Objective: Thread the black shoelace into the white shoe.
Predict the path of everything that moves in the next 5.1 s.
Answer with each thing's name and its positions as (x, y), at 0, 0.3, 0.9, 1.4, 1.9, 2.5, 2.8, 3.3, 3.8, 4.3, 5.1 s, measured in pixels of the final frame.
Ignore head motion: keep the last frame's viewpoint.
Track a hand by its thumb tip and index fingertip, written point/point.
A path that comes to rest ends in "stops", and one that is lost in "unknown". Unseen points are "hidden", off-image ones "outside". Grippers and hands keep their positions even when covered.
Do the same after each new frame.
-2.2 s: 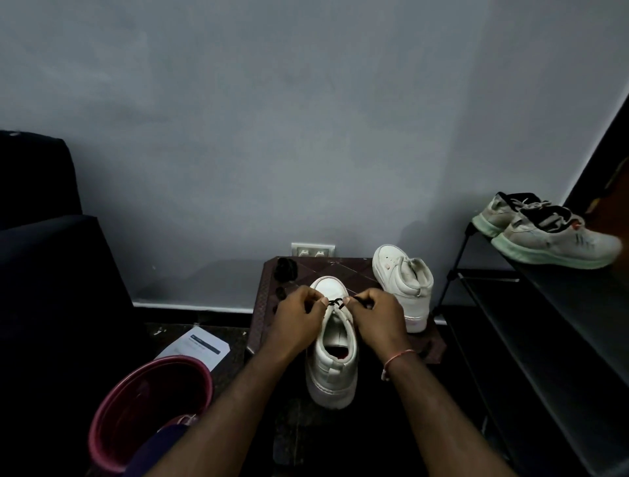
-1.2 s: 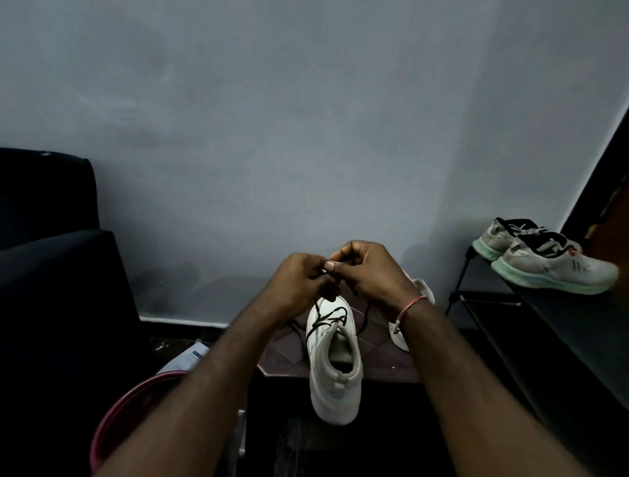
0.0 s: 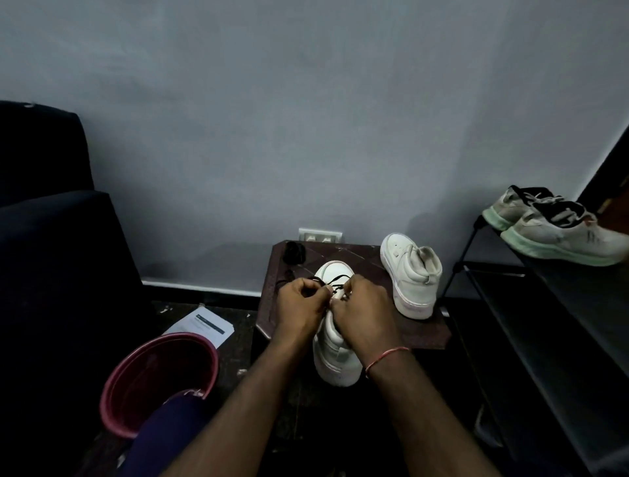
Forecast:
white high-top shoe: (335, 328) (336, 322) (344, 320) (337, 320) (337, 315) (335, 325) (338, 327) (342, 327) (340, 325) (340, 325) (343, 329)
black shoelace: (332, 283) (335, 288) (345, 293) (340, 293) (333, 294) (326, 289) (330, 288) (338, 294) (339, 292) (342, 291) (350, 280)
left hand: (329, 287)/(328, 294) (335, 300)/(339, 300) (345, 309)/(342, 307) (345, 308)/(347, 312) (347, 311)/(341, 320) (326, 297)/(334, 311) (339, 310)/(334, 300) (334, 309)/(333, 299) (339, 308)/(334, 300) (333, 309)/(330, 294) (336, 307)/(337, 300)
right hand: (334, 296)/(343, 291) (345, 316)/(351, 299) (352, 338)/(363, 308) (341, 338)/(352, 305) (349, 340)/(344, 325) (339, 298)/(341, 299) (342, 288)/(342, 290) (367, 272)/(365, 269) (334, 327)/(347, 352) (365, 304)/(385, 322) (366, 232)/(356, 246)

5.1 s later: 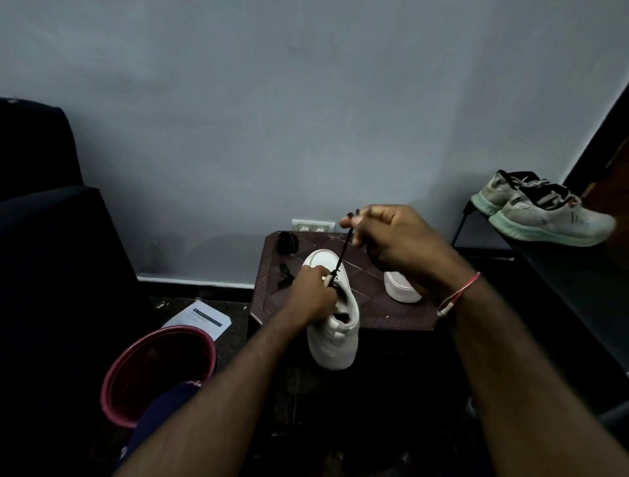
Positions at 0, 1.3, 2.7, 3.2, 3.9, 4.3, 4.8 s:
black shoelace: (338, 264) (321, 279) (343, 279) (343, 278) (343, 277) (349, 271) (368, 266)
left hand: (328, 293)/(329, 286) (291, 224)/(288, 227) (338, 269)/(338, 273) (346, 277)/(349, 275) (344, 271)/(351, 257) (336, 277)/(349, 248) (340, 277)/(344, 273)
right hand: (353, 217)/(344, 231) (340, 257)/(339, 244) (355, 286)/(349, 283) (351, 284)/(349, 281) (354, 279)/(346, 283) (349, 279)/(342, 280) (401, 227)/(396, 229)

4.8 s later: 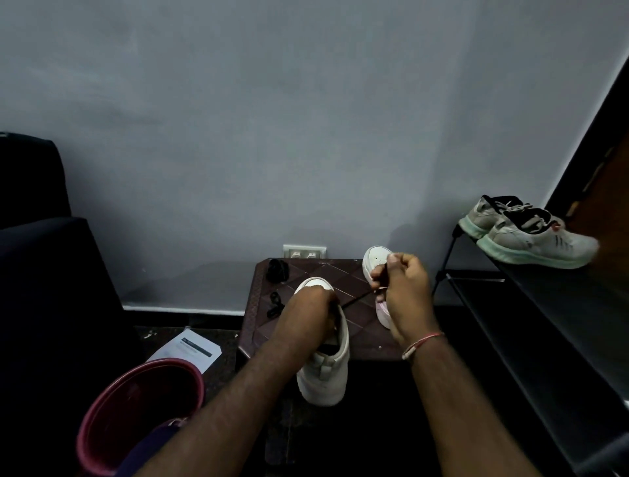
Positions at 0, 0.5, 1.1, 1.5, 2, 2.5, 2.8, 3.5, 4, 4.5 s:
black shoelace: (358, 297) (354, 289) (356, 296) (336, 307) (336, 305) (320, 302) (319, 301) (308, 305) (312, 285) (320, 294)
left hand: (330, 308)/(334, 303) (325, 313)/(334, 305) (324, 312)/(331, 305) (323, 312)/(330, 304) (320, 308)/(327, 298) (280, 320)/(275, 315) (277, 313)/(275, 292) (283, 266)/(283, 270) (280, 282)/(279, 281) (327, 329)/(319, 301)
right hand: (389, 256)/(384, 259) (375, 263)/(367, 265) (375, 275)/(369, 280) (342, 300)/(342, 318) (352, 293)/(344, 303) (357, 320)/(358, 321) (365, 310)/(362, 314) (317, 284)/(315, 271) (370, 249)/(366, 249) (332, 301)/(338, 278)

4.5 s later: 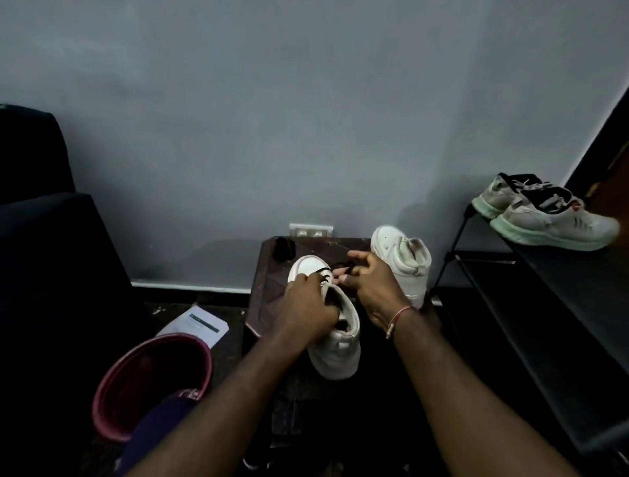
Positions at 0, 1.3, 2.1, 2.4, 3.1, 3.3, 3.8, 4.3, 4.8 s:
black shoelace: (328, 273) (333, 284) (336, 281) (337, 290) (335, 290) (336, 265) (341, 295) (331, 272) (334, 277)
left hand: (335, 309)/(327, 281) (329, 314)/(333, 303) (330, 292)/(326, 282) (341, 269)/(348, 265) (337, 283)/(337, 294) (335, 217)/(334, 222) (340, 287)/(340, 303) (322, 233)/(326, 242) (334, 249)/(336, 267)
right hand: (340, 281)/(346, 258) (343, 298)/(345, 280) (346, 310)/(334, 278) (341, 297)/(327, 292) (339, 301)/(325, 299) (339, 300)/(326, 293) (340, 300)/(329, 284) (343, 294)/(337, 276) (337, 256)/(333, 250)

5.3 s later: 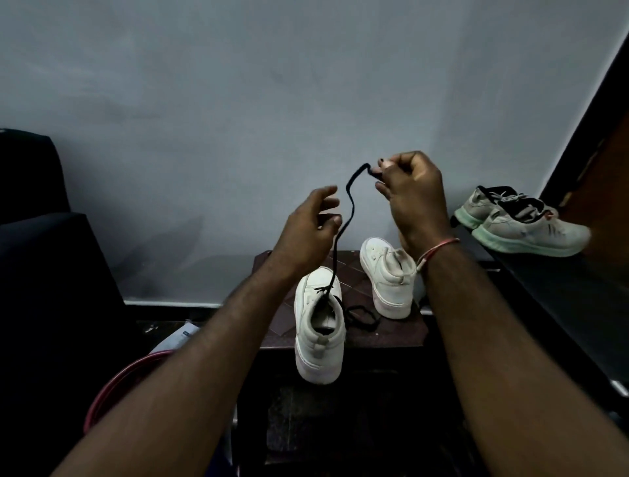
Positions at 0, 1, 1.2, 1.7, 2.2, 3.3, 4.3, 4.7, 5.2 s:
black shoelace: (336, 249) (315, 293) (314, 295) (315, 294) (314, 293) (304, 267) (303, 289) (323, 290) (325, 289)
left hand: (335, 219)/(337, 193) (307, 293)/(313, 306) (310, 291)/(314, 299) (308, 294)/(317, 298) (312, 294)/(316, 296) (282, 220)/(291, 226) (273, 258)/(280, 269) (311, 288)/(307, 284) (314, 288)/(312, 297)
right hand: (385, 163)/(385, 167) (320, 290)/(320, 296) (318, 290)/(316, 296) (314, 296)/(316, 300) (314, 297)/(316, 297) (318, 296)/(320, 296) (324, 298)/(324, 296) (330, 293)/(328, 299) (334, 288)/(338, 297)

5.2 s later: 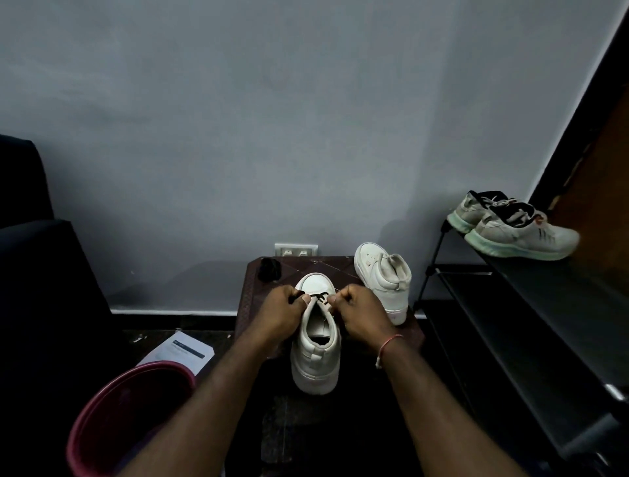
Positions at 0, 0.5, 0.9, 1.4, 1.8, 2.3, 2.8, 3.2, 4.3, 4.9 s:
white high-top shoe: (316, 334) (315, 334) (315, 334) (315, 335) (315, 335) (316, 334) (315, 323) (319, 319) stops
black shoelace: (319, 296) (319, 296) (318, 295) (316, 296) (316, 295) (318, 295) (319, 287) (318, 296) (328, 315) (339, 367)
left hand: (309, 295)/(306, 304) (307, 297)/(312, 302) (304, 293)/(305, 302) (308, 299)/(312, 306) (309, 296)/(310, 304) (296, 293)/(295, 303) (300, 270)/(296, 277) (387, 355)/(373, 355) (335, 341)/(338, 334) (337, 329)/(355, 351)
right hand: (328, 295)/(333, 304) (325, 302)/(324, 304) (327, 295)/(329, 300) (324, 298)/(323, 302) (325, 297)/(324, 302) (338, 295)/(335, 301) (334, 282)/(335, 284) (350, 304)/(336, 330) (334, 372)/(320, 374) (362, 406)/(355, 431)

